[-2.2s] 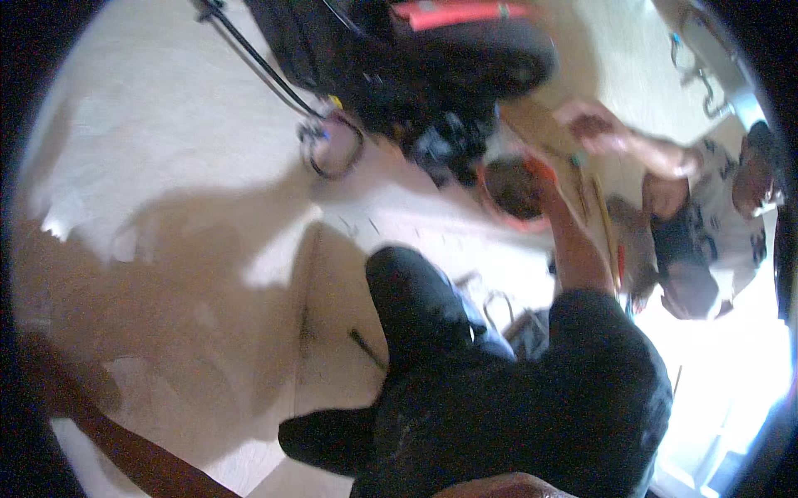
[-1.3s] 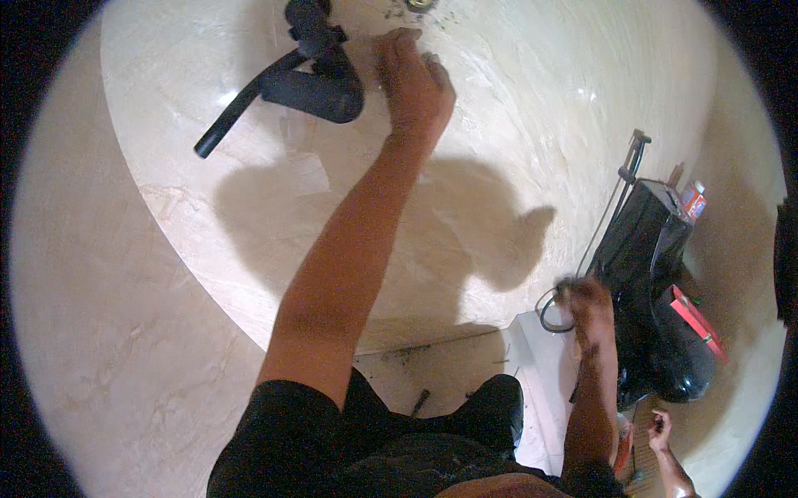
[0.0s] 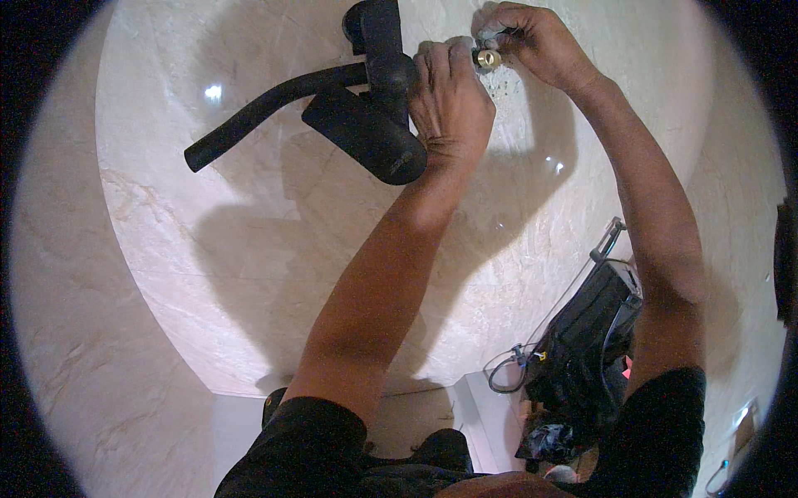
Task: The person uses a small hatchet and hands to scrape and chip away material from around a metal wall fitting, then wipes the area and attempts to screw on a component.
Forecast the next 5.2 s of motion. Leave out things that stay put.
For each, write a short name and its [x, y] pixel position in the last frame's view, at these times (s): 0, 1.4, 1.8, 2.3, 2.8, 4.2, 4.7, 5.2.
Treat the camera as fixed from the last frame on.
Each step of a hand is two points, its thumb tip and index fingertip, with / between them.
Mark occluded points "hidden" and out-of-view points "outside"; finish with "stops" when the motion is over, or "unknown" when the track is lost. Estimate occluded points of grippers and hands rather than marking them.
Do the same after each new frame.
lump of grey cement putty: [495, 34] hidden hidden hidden [511, 72] hidden [511, 73] [504, 54]
left hand: [468, 71]/[467, 41] [477, 68]/[464, 57] [470, 56]/[446, 55] [488, 63]/[481, 52] [458, 88]/[463, 71] [462, 96]/[466, 64] [465, 78]/[461, 53] [463, 77]/[447, 47]
right hand: [501, 43]/[481, 38] [501, 61]/[492, 58] [490, 55]/[490, 53] [499, 59]/[502, 62] [499, 72]/[495, 62] [493, 68]/[499, 72] [499, 72]/[499, 61] [503, 61]/[468, 46]

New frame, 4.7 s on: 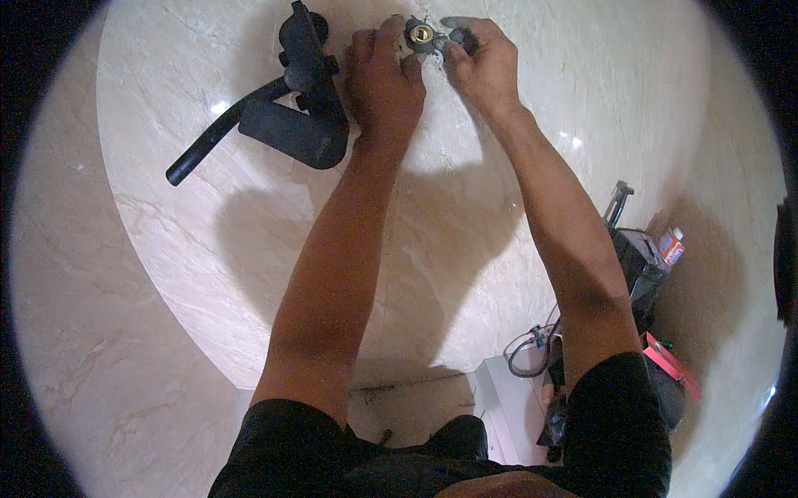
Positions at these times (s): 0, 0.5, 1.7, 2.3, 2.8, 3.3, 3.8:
lump of grey cement putty: [464, 41] [447, 23] [437, 5] [431, 11] [438, 12] [449, 30] hidden
left hand: [417, 55]/[405, 32] [415, 54]/[391, 29] [415, 61]/[412, 36] [385, 26]/[378, 12] [391, 21]/[373, 14] [391, 11]/[399, 10] [371, 23]/[379, 23]
right hand: [451, 42]/[448, 32] [450, 30]/[408, 24] [438, 16]/[425, 11] [431, 12]/[424, 9] [438, 21]/[425, 17] [439, 26]/[425, 19] [426, 30]/[420, 26]

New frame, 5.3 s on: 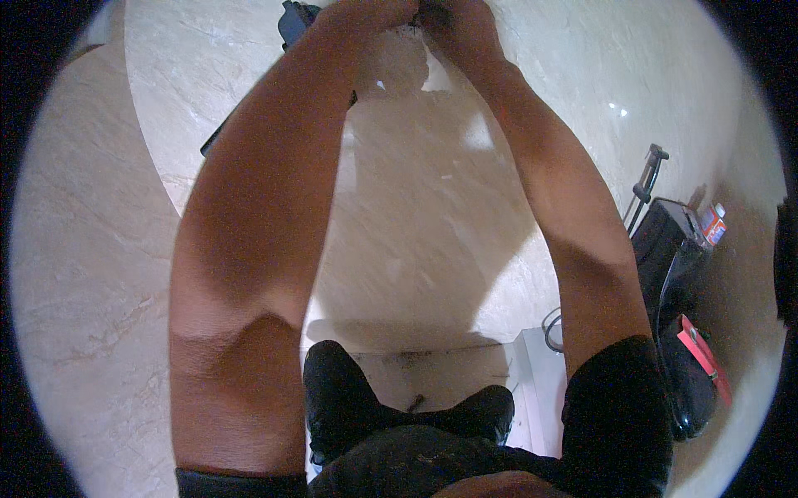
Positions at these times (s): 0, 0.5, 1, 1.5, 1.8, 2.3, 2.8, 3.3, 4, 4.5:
lump of grey cement putty: [433, 17] [435, 32] [454, 28] [459, 15] [455, 35] [454, 37] [449, 32] [451, 33] [464, 3] outside
left hand: [396, 7]/[384, 4] [409, 45]/[406, 36] [427, 56]/[421, 35] [426, 57]/[416, 33] [423, 59]/[417, 30] [440, 49]/[417, 23] [431, 49]/[422, 29] [425, 50]/[412, 29] [421, 46]/[413, 24] [440, 54]/[418, 23]
right hand: [426, 10]/[421, 1] [438, 29]/[430, 17] [441, 28]/[442, 23] [434, 19]/[440, 13] [456, 37]/[438, 24] [453, 43]/[431, 25] [453, 42]/[429, 25] [444, 34]/[430, 23] [445, 5]/outside outside

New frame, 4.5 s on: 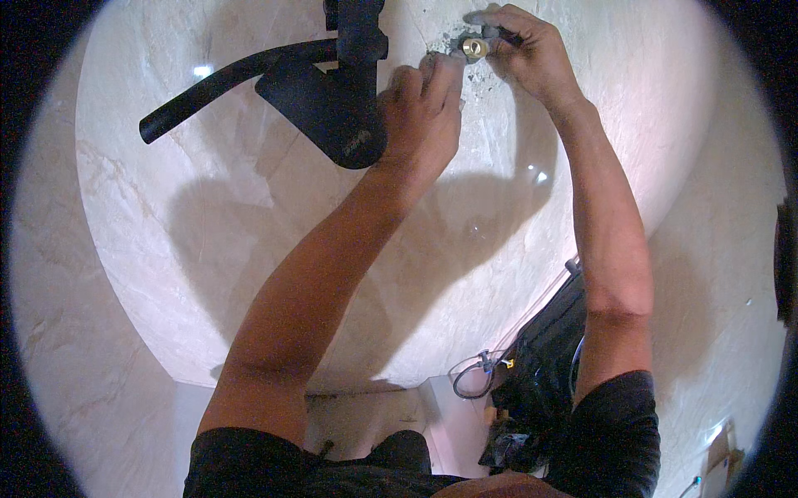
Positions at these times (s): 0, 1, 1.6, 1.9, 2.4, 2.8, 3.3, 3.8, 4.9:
lump of grey cement putty: [507, 36] hidden hidden [501, 39] [491, 61] [497, 62] [474, 71] hidden hidden
left hand: [455, 103]/[455, 62] [471, 98]/[464, 46] [453, 70]/[454, 40] [447, 64]/[455, 38] [445, 54]/[445, 39] [452, 61]/[450, 52] [429, 86]/[450, 62] [448, 80]/[450, 50] [453, 88]/[457, 59]
right hand: [494, 43]/[478, 39] [481, 27]/[474, 25] [483, 29]/[468, 31] [497, 39]/[479, 34] [491, 61]/[486, 52] [488, 53]/[490, 51] [478, 76]/[476, 59] [478, 77]/[471, 65] [469, 90]/[468, 72]

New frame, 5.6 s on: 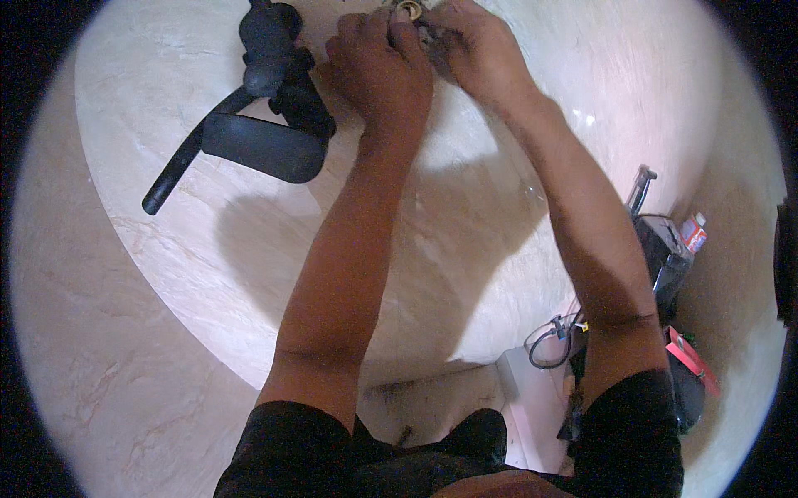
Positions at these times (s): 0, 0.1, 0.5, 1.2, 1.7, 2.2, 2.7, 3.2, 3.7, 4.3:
left hand: [403, 20]/[387, 13] [398, 14]/[387, 12] [409, 12]/[392, 6] [404, 12]/[389, 1] [408, 10]/[394, 9] [398, 11]/[398, 7] [394, 14]/[380, 6] [402, 10]/[382, 3] [391, 14]/[379, 3] [387, 28]/[386, 21]
right hand: [437, 31]/[420, 24] [437, 17]/[420, 15] [441, 1]/[424, 4] [426, 16]/[410, 5] outside [433, 3]/[433, 6] [439, 9]/[431, 5] [421, 4]/outside outside [420, 30]/[417, 24]

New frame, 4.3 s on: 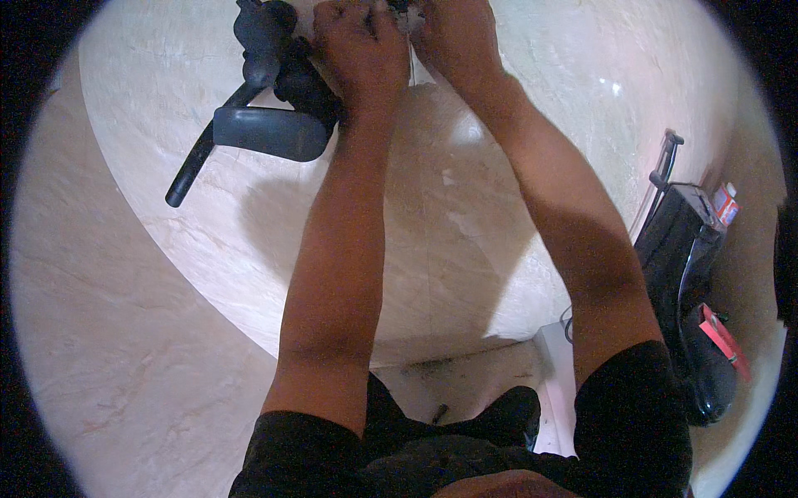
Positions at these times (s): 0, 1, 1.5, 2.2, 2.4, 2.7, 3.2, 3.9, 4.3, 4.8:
left hand: [383, 7]/[382, 2] [406, 58]/[398, 24] [407, 52]/[392, 11] [410, 39]/[390, 4] [405, 47]/[392, 11] [397, 33]/[386, 4] [407, 42]/[392, 12] [415, 43]/[401, 10] [397, 8]/outside outside
right hand: [419, 6]/outside [429, 34]/[409, 12] [426, 29]/[400, 7] [422, 17]/[414, 16] [435, 35]/[419, 18] [440, 42]/[419, 12] [434, 31]/[409, 8] [422, 30]/[405, 14] [443, 11]/outside outside

